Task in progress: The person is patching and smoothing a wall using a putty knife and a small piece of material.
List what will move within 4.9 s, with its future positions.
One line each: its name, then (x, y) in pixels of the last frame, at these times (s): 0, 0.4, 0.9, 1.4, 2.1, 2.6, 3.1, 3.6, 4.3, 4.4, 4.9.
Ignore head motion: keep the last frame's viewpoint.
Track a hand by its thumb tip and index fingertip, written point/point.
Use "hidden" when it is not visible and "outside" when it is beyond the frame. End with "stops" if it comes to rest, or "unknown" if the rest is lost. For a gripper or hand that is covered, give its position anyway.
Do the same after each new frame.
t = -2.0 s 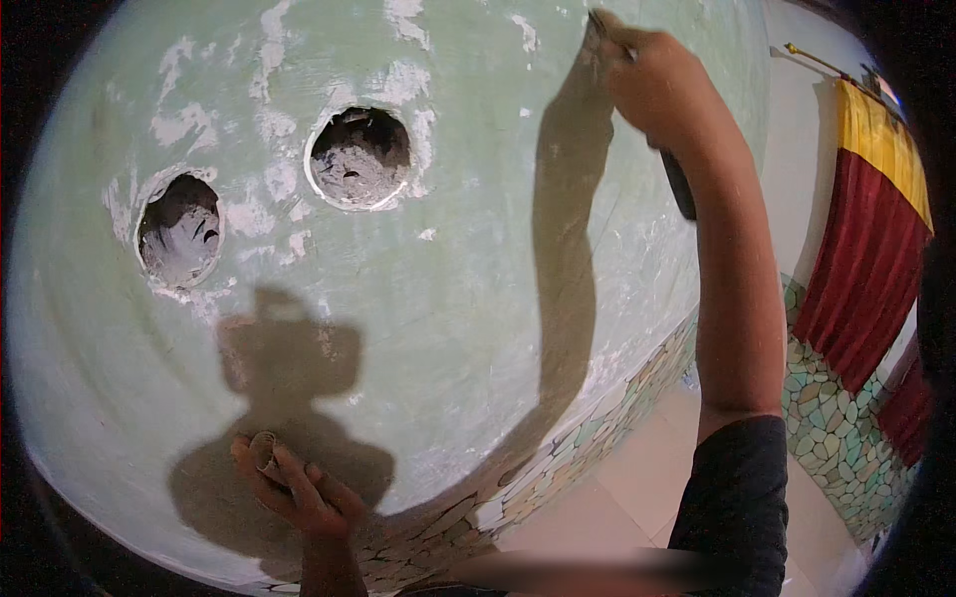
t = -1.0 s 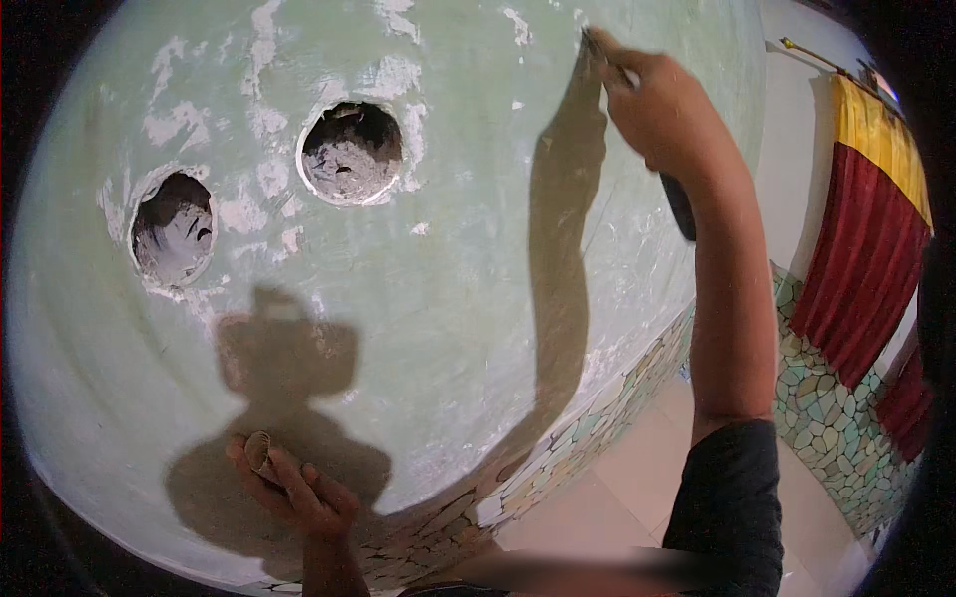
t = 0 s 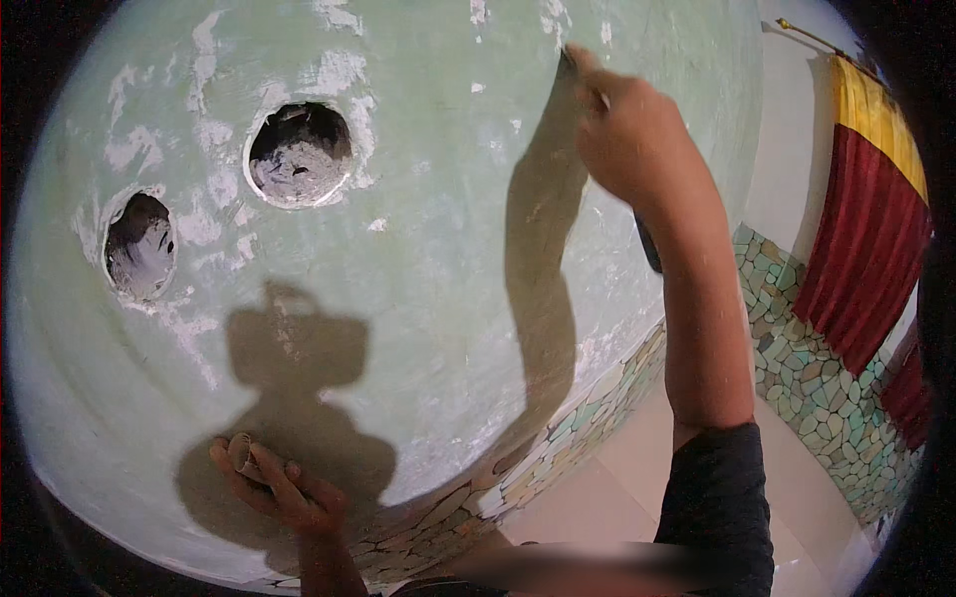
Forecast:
metal putty knife with black and yellow handle: (603, 101) (604, 103) (606, 89) (597, 68) (584, 280) (521, 450) (461, 506) outside outside outside (290, 592)
small rolled piece of sandpaper: (248, 458) (248, 461) (249, 456) (249, 458) (278, 494) (378, 559) outside outside outside outside outside
left hand: (285, 477)/(247, 440) (285, 477)/(249, 444) (295, 475)/(248, 440) (286, 475)/(251, 442) (306, 504)/(271, 477) (392, 560)/(341, 543) outside outside outside outside outside
right hand: (596, 97)/(580, 72) (593, 102)/(573, 63) (594, 88)/(582, 67) (591, 68)/(580, 42) (577, 296)/(576, 231) (510, 469)/(517, 416) (465, 518)/(453, 501) outside/(402, 593) outside outside outside/(289, 591)

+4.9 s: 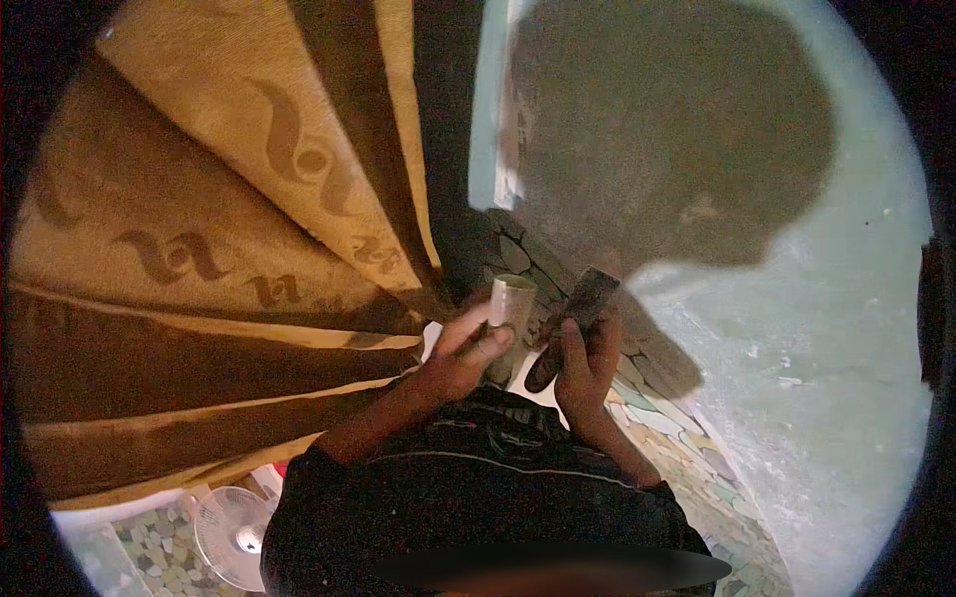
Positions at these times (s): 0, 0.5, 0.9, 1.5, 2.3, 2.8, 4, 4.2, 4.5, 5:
metal putty knife with black and yellow handle: (577, 313) (584, 309) (593, 316) (523, 231) (527, 158) (529, 169) (533, 162) (537, 154) (528, 163) (556, 112)
small rolled piece of sandpaper: (509, 313) (550, 333) (563, 358) (758, 402) (775, 405) (785, 415) (791, 390) (789, 392) stops
left hand: (506, 335)/(518, 311) (527, 344)/(552, 314) (530, 356)/(568, 325) (538, 243)/(520, 189) (525, 175)/(529, 134) (528, 182)/(533, 139) (526, 178)/(536, 134) (529, 176)/(537, 133) (529, 182)/(534, 135) (551, 140)/(552, 82)
right hand: (568, 322)/(575, 309) (557, 353)/(583, 335) (576, 366)/(601, 349) (774, 409)/(792, 392) (807, 403)/(826, 393) (790, 402)/(820, 442) (775, 366)/(820, 407) (776, 369)/(818, 409) (775, 372)/(815, 411) (768, 377)/(804, 409)

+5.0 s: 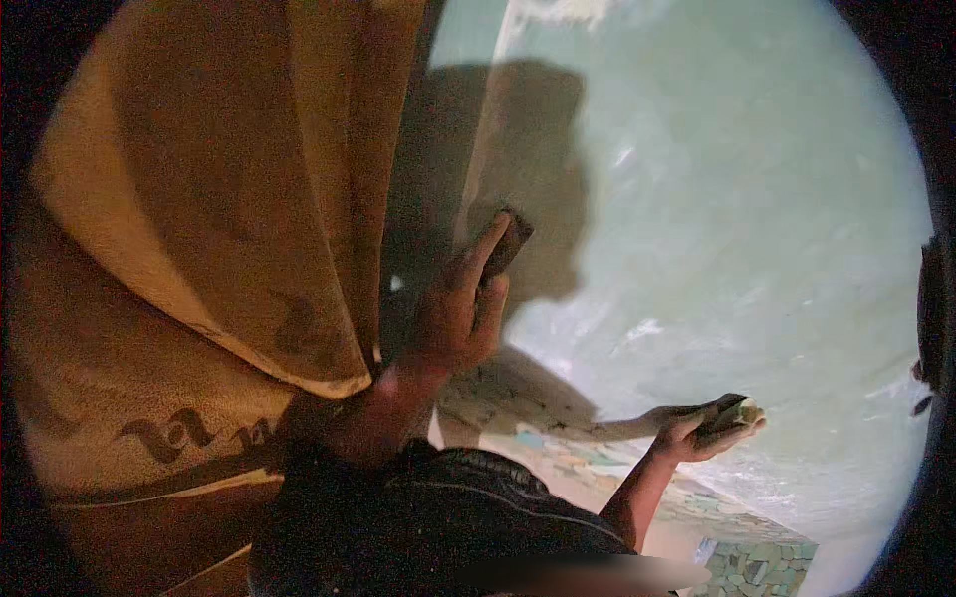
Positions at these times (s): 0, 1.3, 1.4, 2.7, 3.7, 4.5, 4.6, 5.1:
metal putty knife with black and yellow handle: (503, 252) (545, 24) (546, 26) outside outside (554, 57) (546, 63) (572, 24)
left hand: (501, 280)/(497, 221) (540, 68)/outside (544, 64)/outside (571, 13)/outside (577, 27)/outside (541, 104)/(569, 13) (534, 107)/(564, 12) (556, 77)/outside

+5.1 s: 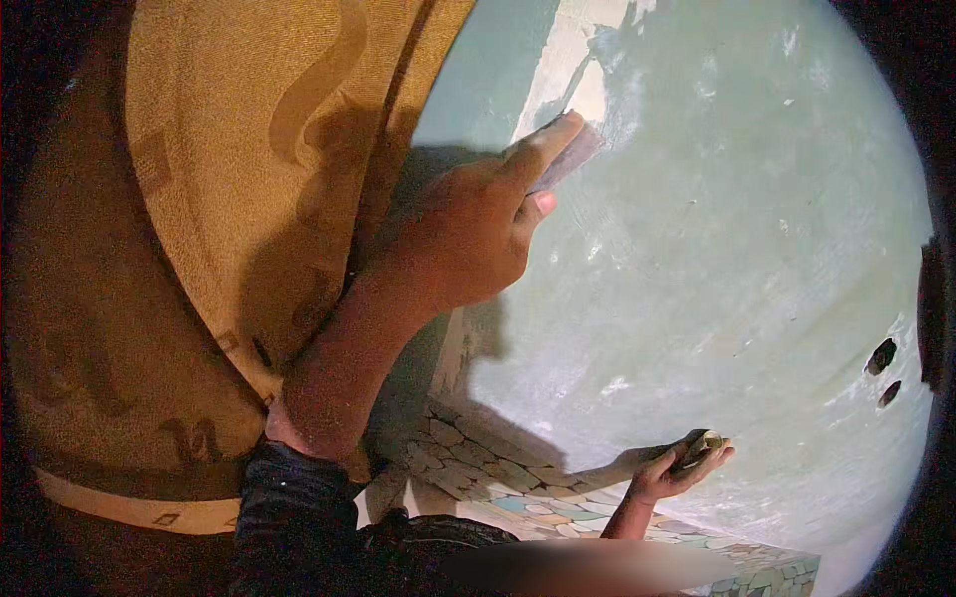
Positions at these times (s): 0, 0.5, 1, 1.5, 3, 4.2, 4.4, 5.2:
metal putty knife with black and yellow handle: (562, 163) (548, 182) (574, 127) (576, 125) (577, 174) (545, 196) (550, 190) (558, 176)
left hand: (548, 205)/(573, 129) (542, 208)/(564, 135) (550, 169)/(580, 94) (565, 154)/(583, 86) (556, 217)/(587, 133) (540, 232)/(539, 161) (543, 220)/(548, 151) (554, 204)/(562, 143)

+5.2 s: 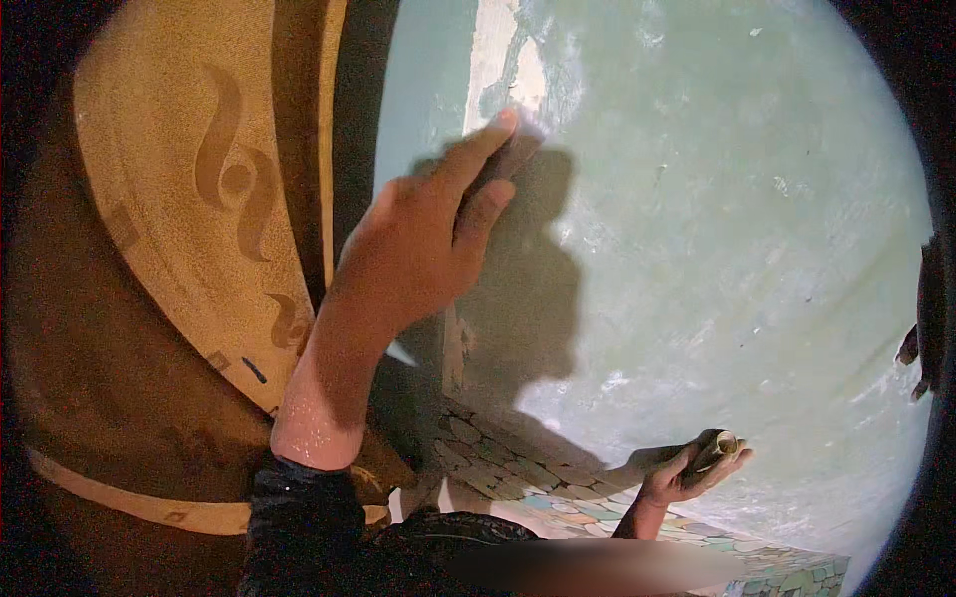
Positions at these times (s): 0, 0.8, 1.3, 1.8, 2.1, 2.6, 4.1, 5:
metal putty knife with black and yellow handle: (505, 158) (497, 139) (503, 88) (508, 131) (492, 121) (501, 178) (547, 121) (482, 155)
left hand: (504, 188)/(506, 123) (498, 165)/(500, 102) (509, 124)/(510, 63) (509, 175)/(510, 106) (490, 166)/(495, 92) (502, 201)/(505, 127) (543, 180)/(534, 92) (490, 191)/(476, 118)

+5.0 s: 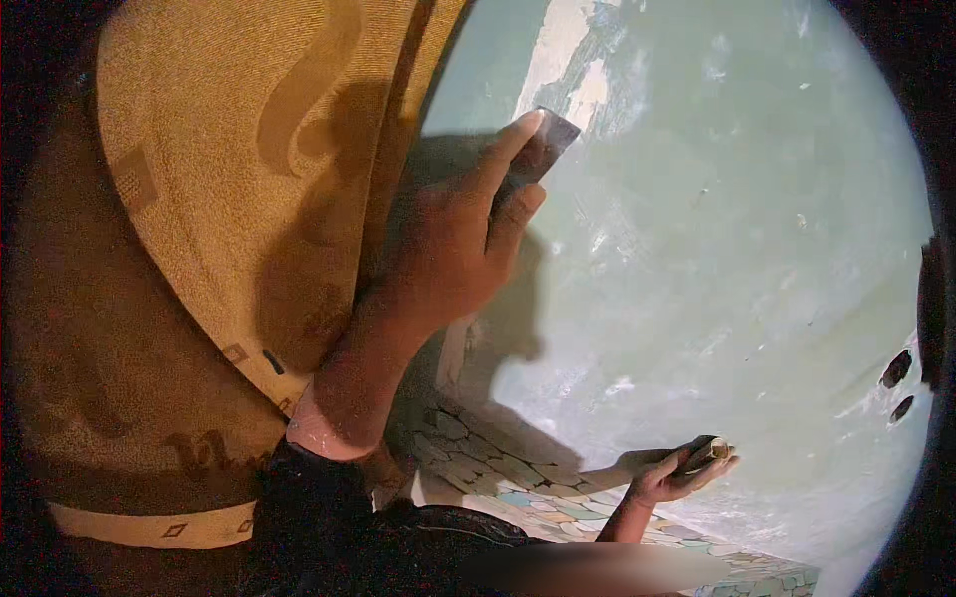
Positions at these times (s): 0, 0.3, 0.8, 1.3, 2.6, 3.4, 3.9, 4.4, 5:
metal putty knife with black and yellow handle: (538, 155) (543, 146) (557, 103) (505, 160) (567, 149) (562, 101) (576, 64) (571, 103) (595, 117)
left hand: (542, 192)/(536, 118) (547, 175)/(546, 103) (557, 147)/(550, 83) (521, 202)/(505, 146) (562, 174)/(558, 108) (572, 124)/(569, 57) (580, 105)/(574, 45) (572, 114)/(574, 48) (588, 138)/(591, 67)

